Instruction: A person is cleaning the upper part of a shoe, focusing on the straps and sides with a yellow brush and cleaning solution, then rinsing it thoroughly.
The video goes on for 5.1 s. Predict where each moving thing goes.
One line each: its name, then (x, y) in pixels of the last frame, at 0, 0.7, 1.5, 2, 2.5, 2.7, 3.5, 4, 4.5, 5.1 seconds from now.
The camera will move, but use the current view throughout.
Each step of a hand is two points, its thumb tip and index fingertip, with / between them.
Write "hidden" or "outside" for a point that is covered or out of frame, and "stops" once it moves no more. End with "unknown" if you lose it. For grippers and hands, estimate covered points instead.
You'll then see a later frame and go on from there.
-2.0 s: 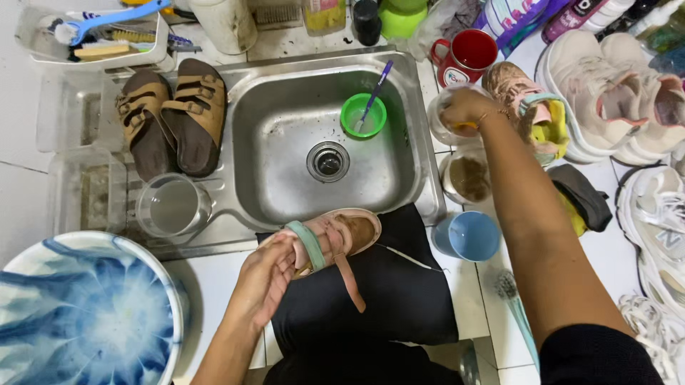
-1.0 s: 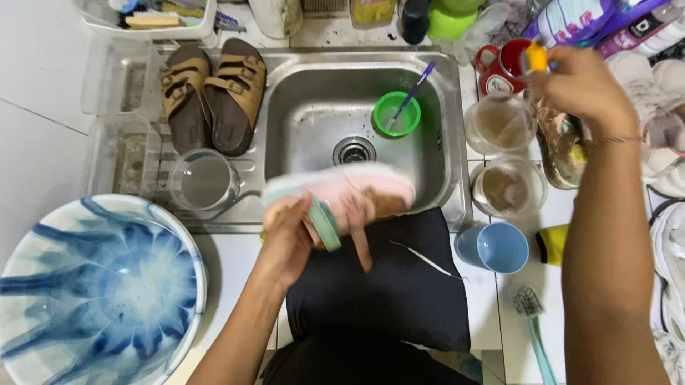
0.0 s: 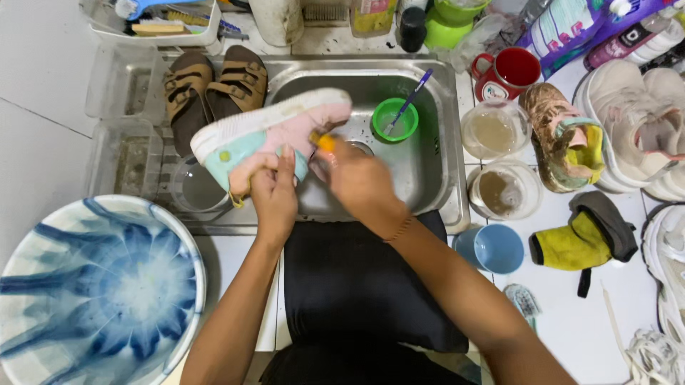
yellow scrub brush: (331, 147) (349, 141) (380, 135) (338, 152) (327, 162) (302, 163) (364, 199) (317, 154) (329, 158) (308, 174)
left hand: (288, 149)/(292, 177) (240, 129)/(247, 149) (254, 151)/(260, 161) (292, 168)/(279, 165) (240, 170)/(284, 166) (259, 165)/(294, 179) (304, 162)/(289, 141) (306, 166)/(304, 168) (284, 163)/(265, 142) (273, 157)/(253, 158)
right hand: (319, 153)/(331, 149) (342, 153)/(344, 165) (383, 142)/(384, 152) (334, 155)/(337, 162) (299, 178)/(309, 143) (300, 172)/(299, 161) (353, 213)/(353, 196) (315, 161)/(331, 162) (325, 162)/(335, 160) (303, 181)/(318, 178)

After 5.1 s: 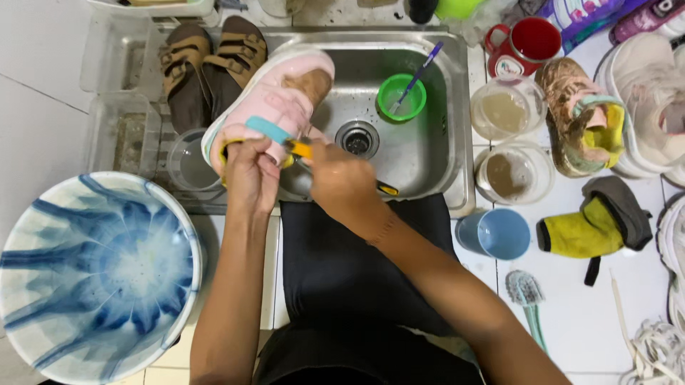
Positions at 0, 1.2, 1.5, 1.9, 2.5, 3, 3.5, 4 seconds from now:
pink and mint strap sneaker: (271, 109) (258, 124) (254, 119) (279, 122) (293, 111) (297, 111) (307, 133) (332, 125)
yellow scrub brush: (307, 152) (375, 145) (405, 152) (375, 134) (404, 129) (380, 141) (391, 148) (461, 204)
left hand: (271, 133)/(249, 134) (300, 160)/(291, 149) (293, 148)/(285, 145) (314, 161)/(306, 154) (291, 129)/(273, 130) (320, 145)/(298, 138) (338, 170)/(317, 151) (329, 148)/(314, 148)
right hand: (302, 159)/(318, 157) (350, 168)/(353, 169) (382, 173)/(365, 164) (338, 150)/(339, 149) (374, 122)/(377, 132) (340, 149)/(355, 129) (358, 151)/(369, 142) (427, 207)/(425, 208)

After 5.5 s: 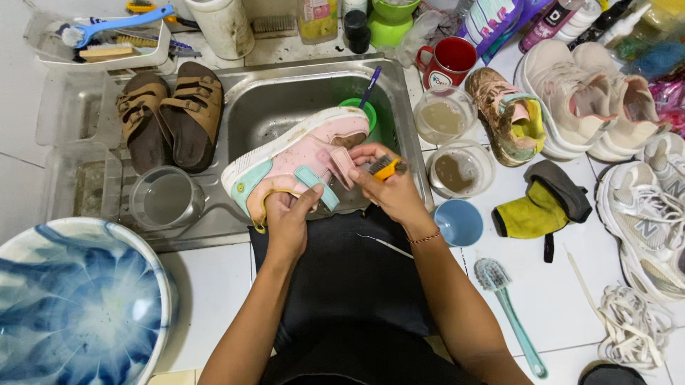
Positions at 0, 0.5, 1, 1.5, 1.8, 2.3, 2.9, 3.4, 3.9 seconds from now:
pink and mint strap sneaker: (294, 160) (286, 163) (281, 164) (279, 166) (281, 169) (281, 167) (275, 154) (276, 144) (293, 144)
yellow scrub brush: (387, 169) (382, 160) (334, 164) (310, 157) (313, 168) (317, 146) (343, 140) (328, 151) (368, 139)
left hand: (326, 180)/(311, 192) (321, 193)/(317, 194) (321, 192)/(319, 195) (318, 187)/(314, 191) (322, 190)/(317, 191) (322, 189)/(315, 196) (305, 169)/(295, 168) (306, 164)/(297, 180) (322, 172)/(292, 159)
right hand: (346, 171)/(348, 156) (350, 167)/(367, 155) (317, 170)/(328, 162) (302, 172)/(323, 176) (303, 174)/(319, 181) (309, 153)/(332, 167) (336, 144)/(337, 124) (324, 160)/(326, 138) (348, 138)/(351, 153)

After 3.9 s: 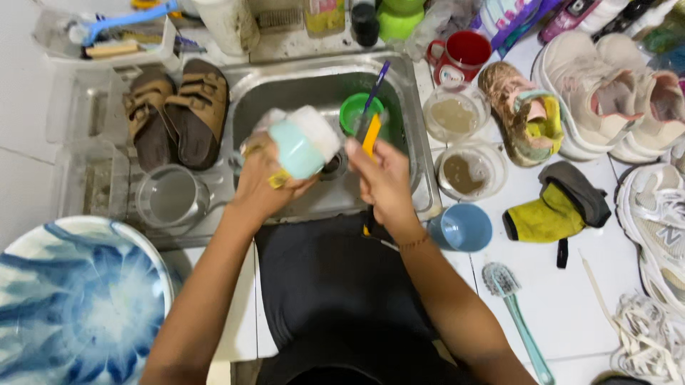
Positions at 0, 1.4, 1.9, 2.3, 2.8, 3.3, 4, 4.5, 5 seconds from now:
pink and mint strap sneaker: (294, 144) (258, 78) (266, 86) (283, 92) (292, 112) (303, 149) (314, 160) (319, 156) (314, 165)
yellow scrub brush: (370, 141) (352, 155) (315, 128) (325, 125) (332, 145) (333, 174) (345, 163) (383, 89) (359, 149)
left hand: (324, 174)/(293, 160) (296, 155)/(283, 153) (299, 156)/(287, 161) (302, 172)/(289, 177) (301, 188)/(284, 191) (292, 215)/(277, 214) (298, 228)/(280, 230) (307, 233)/(289, 240) (303, 244)/(282, 250)
right hand: (349, 141)/(354, 155) (358, 170)/(354, 146) (329, 147)/(319, 124) (334, 138)/(322, 125) (343, 157)/(336, 144) (344, 180)/(328, 169) (367, 174)/(359, 166) (384, 96)/(375, 84) (351, 159)/(375, 170)

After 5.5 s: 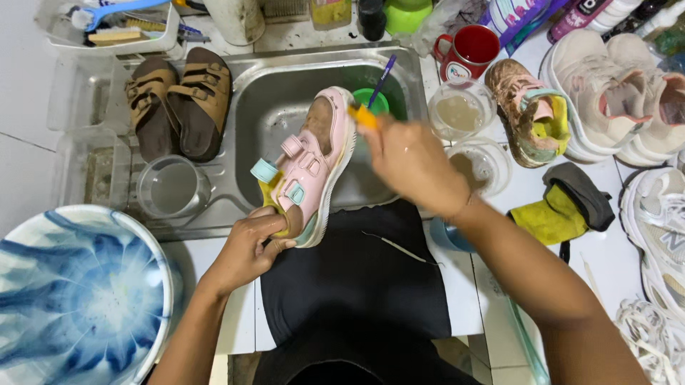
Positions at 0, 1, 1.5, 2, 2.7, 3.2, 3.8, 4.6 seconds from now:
pink and mint strap sneaker: (314, 168) (312, 163) (309, 170) (316, 170) (322, 170) (313, 161) (307, 158) (284, 159)
yellow scrub brush: (367, 119) (335, 200) (350, 192) (344, 246) (326, 197) (332, 185) (350, 186) (375, 163)
left hand: (298, 240)/(277, 245) (298, 233)/(281, 235) (293, 240)/(276, 238) (297, 246)/(282, 245) (299, 242)/(284, 241) (295, 232)/(276, 232) (296, 218)/(279, 218) (274, 217)/(262, 214)
right hand: (361, 129)/(382, 138) (335, 207)/(354, 204) (343, 213)/(340, 184) (343, 264)/(298, 213) (326, 208)/(338, 202) (335, 192)/(343, 189) (340, 187)/(348, 191) (370, 153)/(357, 104)

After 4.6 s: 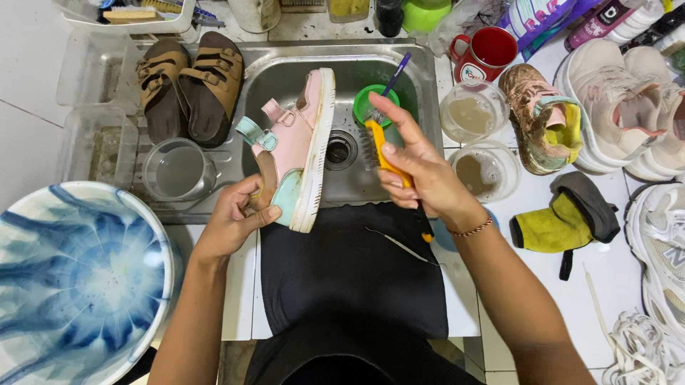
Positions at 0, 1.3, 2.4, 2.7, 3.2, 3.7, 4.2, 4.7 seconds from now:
pink and mint strap sneaker: (295, 149) (296, 145) (296, 151) (298, 153) (297, 151) (291, 134) (291, 126) (287, 128)
yellow scrub brush: (390, 158) (328, 171) (340, 164) (338, 159) (336, 181) (336, 190) (347, 179) (335, 171)
left hand: (282, 206)/(270, 203) (274, 204)/(260, 203) (276, 213)/(257, 213) (277, 213)/(258, 214) (276, 210)/(262, 207) (275, 201)/(262, 192) (315, 189)/(287, 198) (311, 191)/(284, 202)
right hand: (386, 147)/(376, 97) (330, 179)/(334, 165) (338, 171)/(342, 159) (334, 164)/(338, 155) (331, 190)/(337, 179) (331, 196)/(336, 187) (353, 152)/(370, 177) (342, 149)/(359, 162)

